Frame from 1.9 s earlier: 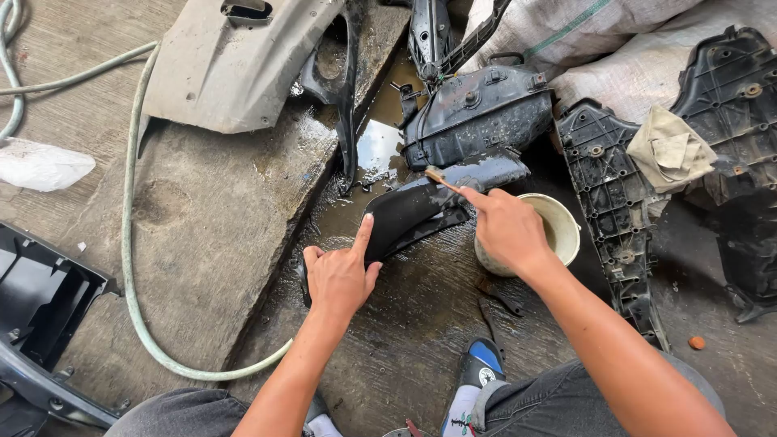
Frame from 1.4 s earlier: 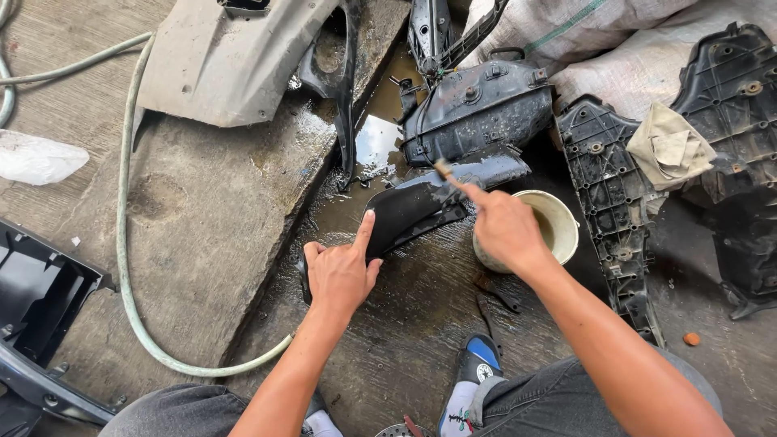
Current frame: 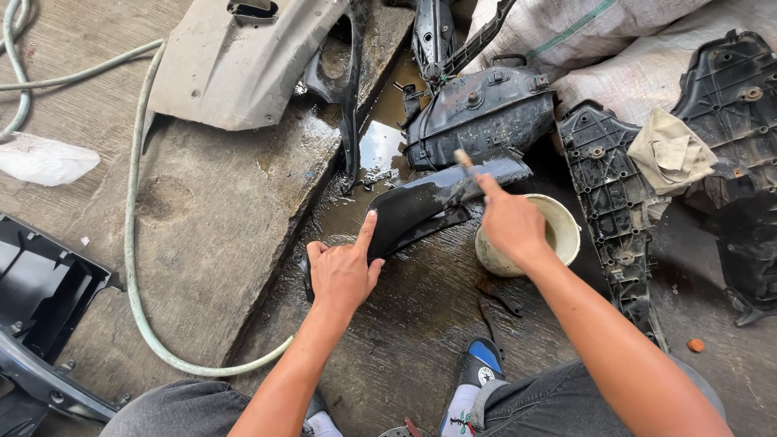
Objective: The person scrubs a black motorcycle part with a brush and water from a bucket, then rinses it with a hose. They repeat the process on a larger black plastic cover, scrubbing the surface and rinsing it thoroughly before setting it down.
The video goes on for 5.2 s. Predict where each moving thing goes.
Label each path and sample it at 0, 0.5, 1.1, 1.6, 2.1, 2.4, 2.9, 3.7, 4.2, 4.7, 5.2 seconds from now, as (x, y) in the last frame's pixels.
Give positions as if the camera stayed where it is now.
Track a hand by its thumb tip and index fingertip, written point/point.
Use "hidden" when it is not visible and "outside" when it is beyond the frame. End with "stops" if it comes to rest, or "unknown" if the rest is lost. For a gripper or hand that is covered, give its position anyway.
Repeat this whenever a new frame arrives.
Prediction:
small orange-handled brush: (476, 176) (460, 181) (547, 234) (551, 208) (513, 169) (512, 165) (460, 195) (464, 196) (484, 192) (450, 214) (473, 196)
right hand: (494, 196)/(481, 179) (476, 213)/(462, 187) (547, 237)/(560, 239) (566, 213)/(566, 215) (526, 203)/(512, 182) (529, 200)/(517, 175) (486, 228)/(467, 199) (483, 224)/(469, 199) (492, 216)/(479, 232) (464, 234)/(462, 253) (479, 217)/(471, 237)

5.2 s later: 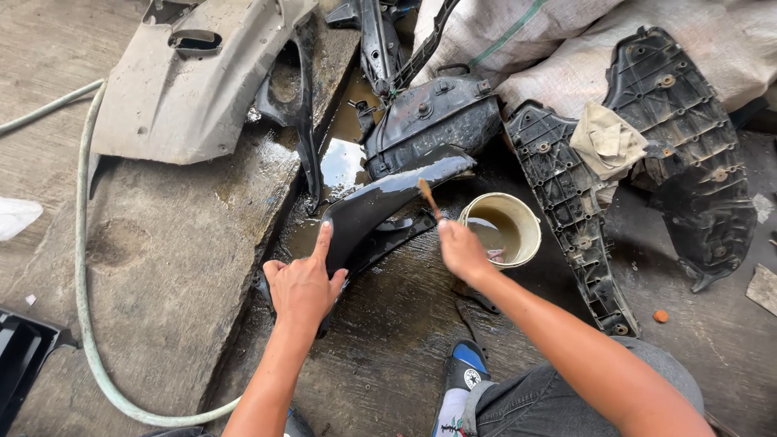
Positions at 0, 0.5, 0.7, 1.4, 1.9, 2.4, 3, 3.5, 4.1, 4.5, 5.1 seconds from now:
black vented plastic motorcycle cover: (354, 223) (359, 222) (363, 221) (364, 223) (358, 227) (362, 222) (368, 221) (370, 220) (366, 218) (364, 218) (354, 225)
small orange-handled brush: (433, 204) (446, 192) (478, 174) (444, 183) (411, 193) (425, 211) (485, 183) (473, 189) (441, 192) (431, 187) (391, 192)
right hand: (442, 224)/(437, 244) (454, 207)/(444, 223) (482, 187)/(473, 204) (455, 198)/(450, 217) (418, 210)/(420, 223) (433, 225)/(427, 245) (491, 196)/(477, 219) (479, 198)/(462, 220) (450, 207)/(446, 220) (441, 195)/(447, 216) (406, 206)/(412, 217)

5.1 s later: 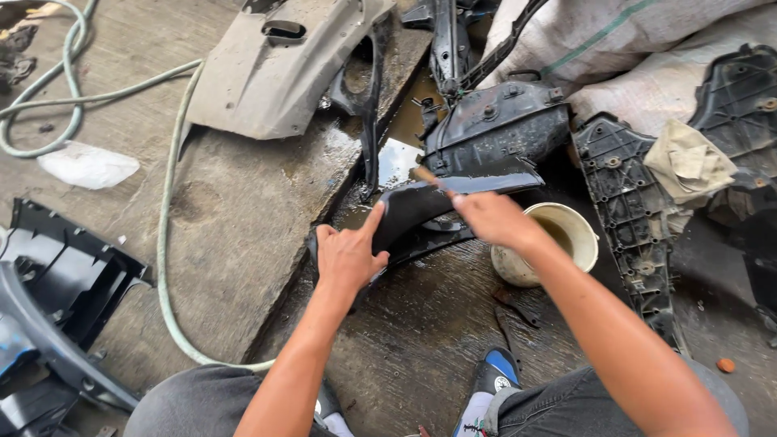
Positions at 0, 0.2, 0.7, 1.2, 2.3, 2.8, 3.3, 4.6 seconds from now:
black vented plastic motorcycle cover: (402, 216) (371, 219) (355, 221) (336, 237) (342, 252) stops
small orange-handled brush: (443, 187) (503, 172) (488, 171) (557, 237) (510, 231) (506, 207) (508, 212) (500, 206)
left hand: (385, 256)/(379, 204) (343, 251)/(340, 197) (334, 251)/(313, 196) (453, 213)/(428, 174) (450, 227)/(439, 194) stops
right hand: (458, 203)/(460, 216) (501, 196)/(509, 182) (480, 200)/(482, 183) (562, 240)/(582, 256) (525, 252)/(521, 257) (521, 225)/(516, 232) (522, 229)/(520, 244) (514, 220)/(511, 236)

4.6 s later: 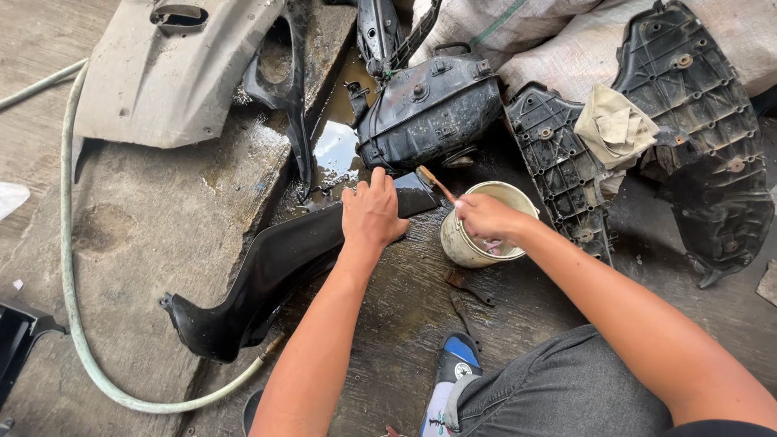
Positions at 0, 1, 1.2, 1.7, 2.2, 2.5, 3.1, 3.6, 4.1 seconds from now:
small orange-handled brush: (446, 192) (489, 229) (505, 204) (433, 178) (441, 181) (438, 170) (493, 208) (484, 182) (439, 184)
right hand: (460, 204)/(460, 221) (498, 241)/(493, 235) (522, 214)/(503, 202) (461, 206)/(438, 185) (463, 204)/(444, 186) (460, 188)/(442, 172) (504, 220)/(500, 219) (517, 197)/(495, 177) (469, 208)/(448, 193)

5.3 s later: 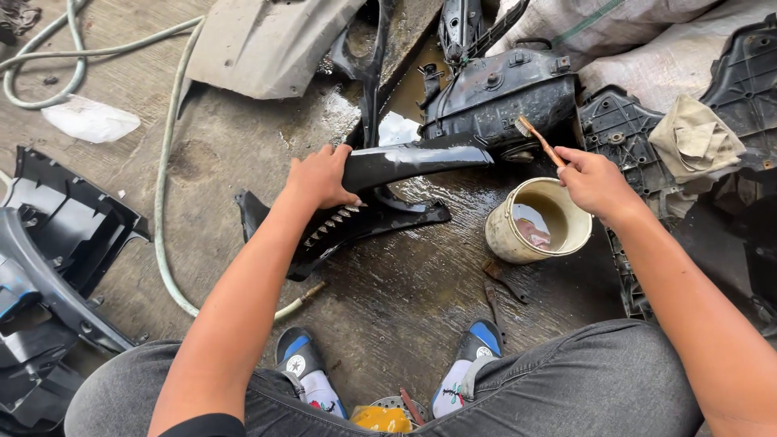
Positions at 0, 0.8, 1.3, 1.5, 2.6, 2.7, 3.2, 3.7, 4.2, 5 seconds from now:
black vented plastic motorcycle cover: (352, 200) (387, 252) (399, 250) (397, 246) (404, 256) (403, 254) (398, 235) (402, 232) (390, 241) (401, 220)
small orange-handled brush: (546, 147) (535, 164) (489, 198) (502, 202) (497, 205) (496, 202) (489, 187) (483, 182) (517, 170) (554, 293)
left hand: (356, 201)/(345, 149) (431, 263)/(434, 258) (453, 268)/(455, 257) (455, 273)/(463, 263) (367, 216)/(360, 212) (363, 220)/(358, 215) (333, 211)/(335, 204) (338, 203)/(337, 200) (337, 212)/(333, 203) (397, 265)/(395, 235)
right hand: (563, 175)/(554, 155) (546, 186)/(547, 204) (467, 239)/(490, 233) (466, 244)/(493, 237) (457, 252)/(486, 244) (456, 251)/(484, 241) (481, 226)/(487, 218) (477, 214)/(487, 209) (535, 191)/(540, 191) (557, 313)/(558, 312)

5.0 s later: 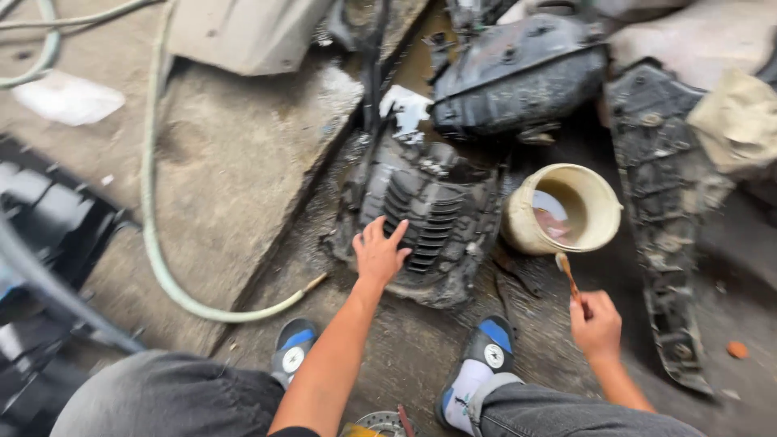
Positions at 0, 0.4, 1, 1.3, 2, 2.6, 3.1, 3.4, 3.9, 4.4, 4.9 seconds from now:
black vented plastic motorcycle cover: (425, 221) (425, 221) (425, 221) (425, 221) (425, 221) (425, 221) (425, 221) (434, 192) (439, 197) (437, 205) (439, 213)
small orange-handled brush: (572, 283) (547, 287) (536, 296) stops
pale green water hose: (148, 206) (120, 220) (139, 232) (158, 207) (194, 183) (205, 186) (209, 179) (209, 162) (211, 168) (207, 198) (209, 209)
left hand: (406, 252)/(404, 222) (302, 253)/(286, 242) (323, 229)/(314, 225) (352, 198)/(351, 198) (402, 219)/(400, 225) (400, 221)/(399, 227) (350, 201)/(356, 203) (356, 218)/(353, 216) (356, 221)/(353, 217) (356, 222)/(351, 222) (346, 223)/(348, 231)
right hand: (575, 304)/(575, 304) (554, 300)/(564, 285) (500, 198)/(491, 179) (367, 223)/(363, 225) (379, 260)/(380, 276) (389, 258)/(390, 276) (412, 225)/(410, 240) (413, 175)/(413, 190) (400, 175)/(399, 189) (382, 263)/(382, 278) (378, 281)/(377, 295)

